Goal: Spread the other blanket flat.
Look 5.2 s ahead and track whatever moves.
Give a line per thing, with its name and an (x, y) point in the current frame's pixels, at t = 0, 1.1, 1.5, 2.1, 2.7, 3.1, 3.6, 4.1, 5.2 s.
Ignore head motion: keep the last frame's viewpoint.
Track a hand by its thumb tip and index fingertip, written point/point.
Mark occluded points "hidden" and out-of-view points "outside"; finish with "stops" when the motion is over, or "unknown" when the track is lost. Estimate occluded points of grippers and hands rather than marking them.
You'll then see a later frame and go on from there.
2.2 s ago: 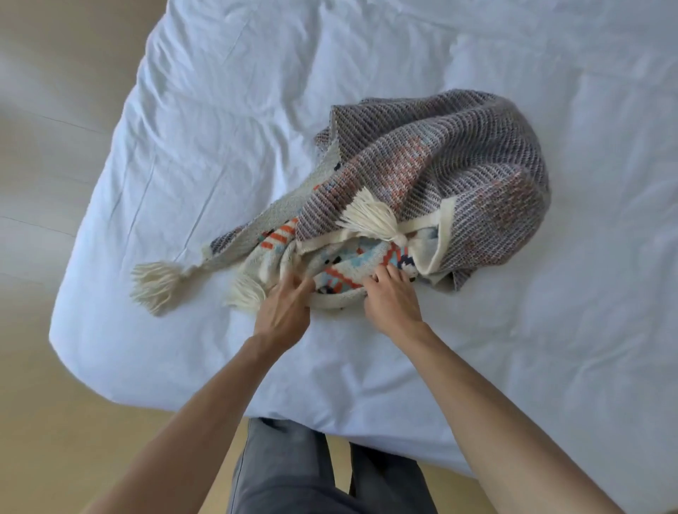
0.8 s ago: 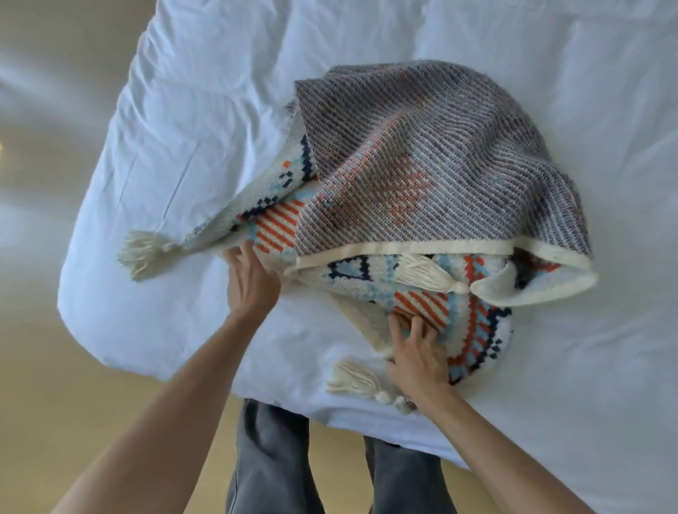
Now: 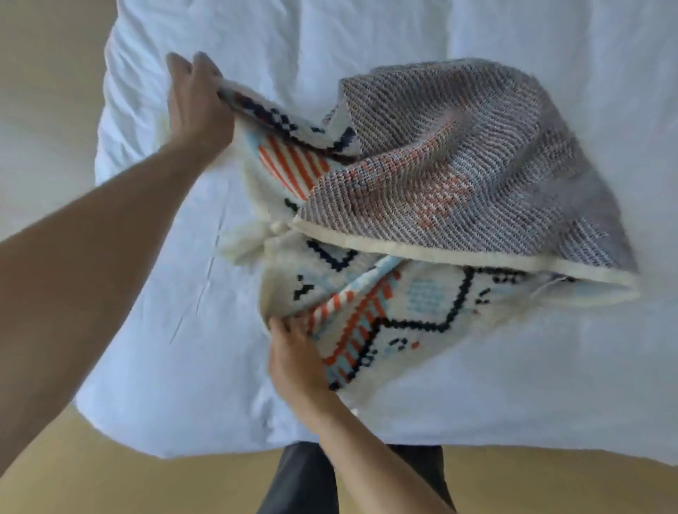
patterned knit blanket with tassels: (418, 212) (353, 207) (320, 175) (323, 175) (322, 198) (322, 196) (340, 196) (470, 176) (459, 169)
left hand: (205, 93)/(211, 74) (239, 261)/(238, 248) (150, 194)/(126, 198) (178, 304)/(161, 297) (136, 363)/(103, 349) (268, 248)/(249, 236) (306, 164)/(294, 156) (563, 46)/(581, 50) (586, 267)/(561, 230)
right hand: (281, 340)/(273, 323) (259, 130)/(252, 123) (226, 52)/(211, 26) (288, 350)/(264, 289) (271, 342)/(273, 330) (377, 258)/(367, 237) (423, 269)/(422, 269) outside (585, 277)/(589, 255)

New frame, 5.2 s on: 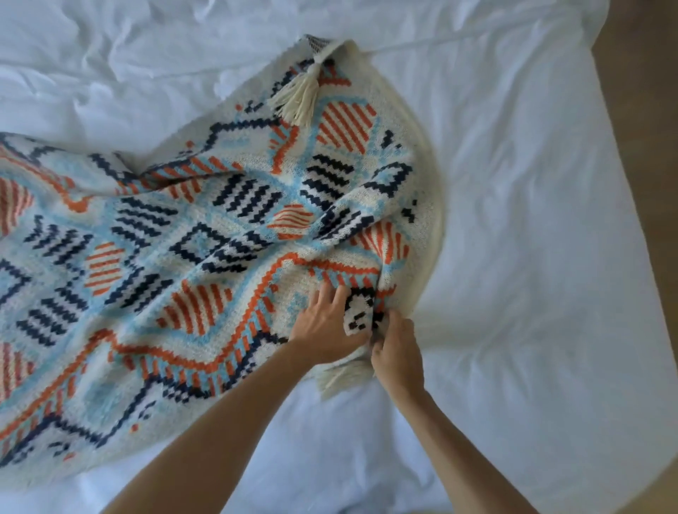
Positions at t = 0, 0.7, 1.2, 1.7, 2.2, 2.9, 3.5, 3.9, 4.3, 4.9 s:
patterned knit blanket with tassels: (201, 260) (218, 273) (217, 279) (233, 281) (247, 292) (210, 285) (223, 266) (222, 255) (235, 254) (241, 244)
left hand: (367, 329)/(347, 291) (345, 345)/(361, 312) (372, 385)/(383, 365) (381, 409)/(396, 379) (424, 444)/(432, 421) (253, 303)/(256, 281) (200, 180)/(203, 148) (221, 119)/(216, 111) (246, 116)/(249, 90) (275, 106)/(263, 70)
right hand: (377, 336)/(385, 311) (472, 338)/(454, 314) (476, 362)/(470, 359) (510, 407)/(501, 389) (531, 465)/(528, 432) (361, 289)/(357, 276) (348, 158)/(328, 126) (448, 80)/(464, 49) (423, 78)/(424, 71) (399, 92)/(413, 54)

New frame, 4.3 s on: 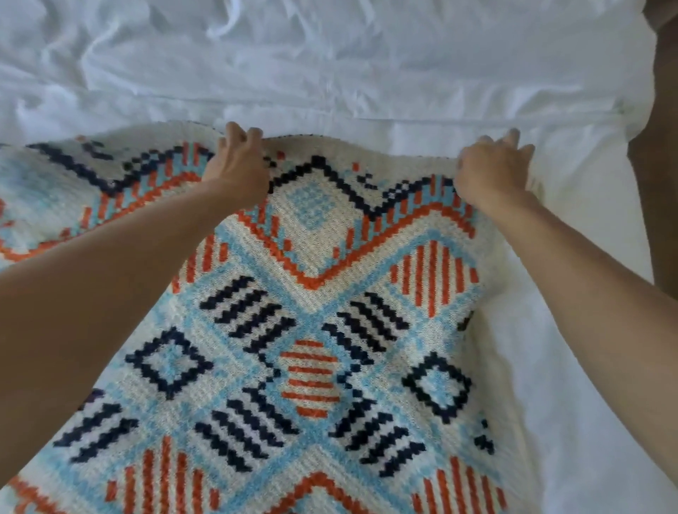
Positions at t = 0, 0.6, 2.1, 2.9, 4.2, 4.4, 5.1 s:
patterned knit blanket with tassels: (201, 355) (211, 338) (181, 391) (227, 444) outside outside outside
left hand: (249, 170)/(259, 138) (288, 163)/(281, 117) outside outside outside outside outside
right hand: (474, 171)/(474, 161) (439, 175)/(462, 136) outside outside outside outside outside

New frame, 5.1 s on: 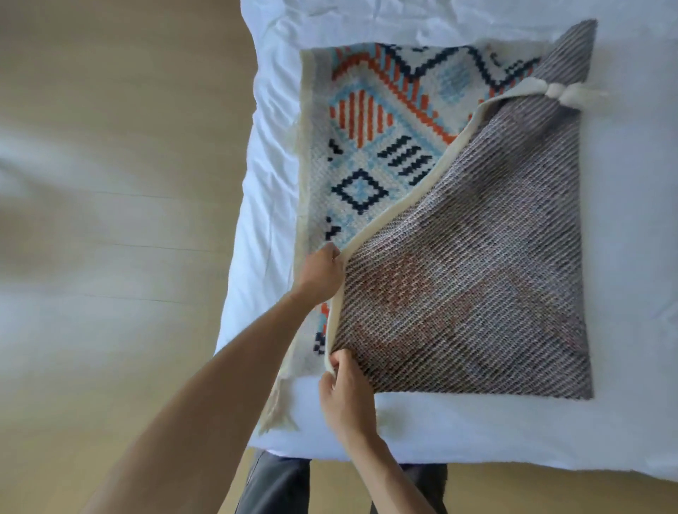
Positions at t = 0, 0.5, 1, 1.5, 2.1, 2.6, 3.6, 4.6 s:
patterned knit blanket with tassels: (445, 223) (426, 219) (426, 226) (426, 226) (426, 226) (426, 226) (435, 189) (433, 158)
left hand: (338, 253)/(338, 263) (295, 254)/(301, 257) (191, 369)/(201, 372) outside outside (27, 83)/(27, 92) (296, 58)/(322, 61) (323, 4)/(329, 4)
right hand: (328, 371)/(327, 364) (281, 360)/(282, 345) (286, 428)/(288, 415) (135, 356)/(130, 360) (10, 263)/(19, 276) (157, 98)/(151, 106) (292, 102)/(302, 115) (299, 109)/(307, 108)

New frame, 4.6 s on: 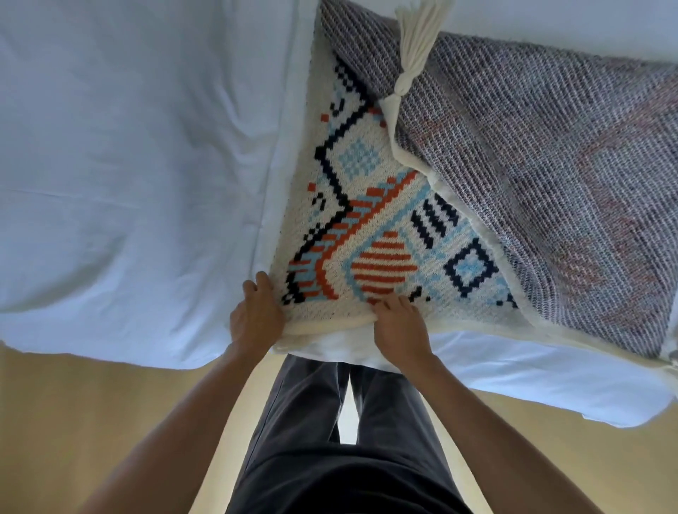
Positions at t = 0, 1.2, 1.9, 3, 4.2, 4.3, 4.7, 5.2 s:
patterned knit blanket with tassels: (477, 191) (485, 190) (500, 182) (483, 194) (503, 206) (505, 210) (516, 213) (524, 211)
left hand: (274, 293)/(267, 284) (336, 237)/(336, 222) (370, 152)/(374, 138) (247, 345)/(272, 318) (505, 328)/(518, 312) (506, 336)/(516, 321) (524, 348)/(542, 327) (542, 350)/(544, 330)
right hand: (386, 326)/(379, 315) (419, 280)/(413, 269) (475, 217)/(475, 200) (405, 330)/(397, 322) (600, 350)/(594, 342) (602, 358)/(596, 351) (660, 386)/(662, 365) (668, 386)/(664, 372)

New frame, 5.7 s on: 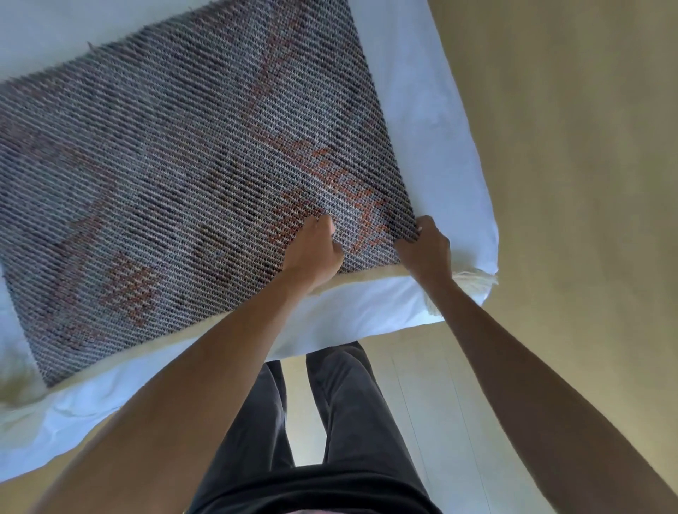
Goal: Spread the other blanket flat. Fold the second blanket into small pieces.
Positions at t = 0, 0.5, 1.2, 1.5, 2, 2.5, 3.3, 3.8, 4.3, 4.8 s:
patterned knit blanket with tassels: (196, 175) (137, 190) (92, 212) (78, 217) (80, 216) (105, 213) (99, 214) (80, 220) (67, 224) (54, 214)
left hand: (333, 238)/(332, 225) (292, 114)/(276, 108) (12, 191)/(22, 194) outside outside (49, 370)/(48, 358) (33, 343)/(33, 344) (14, 322)/(22, 318) outside outside
right hand: (404, 241)/(409, 231) (272, 274)/(273, 256) (68, 347)/(77, 327) (16, 368)/(27, 345) (11, 370)/(20, 346) (43, 330)/(47, 324) (28, 301)/(7, 288) outside outside (24, 95)/(30, 80)

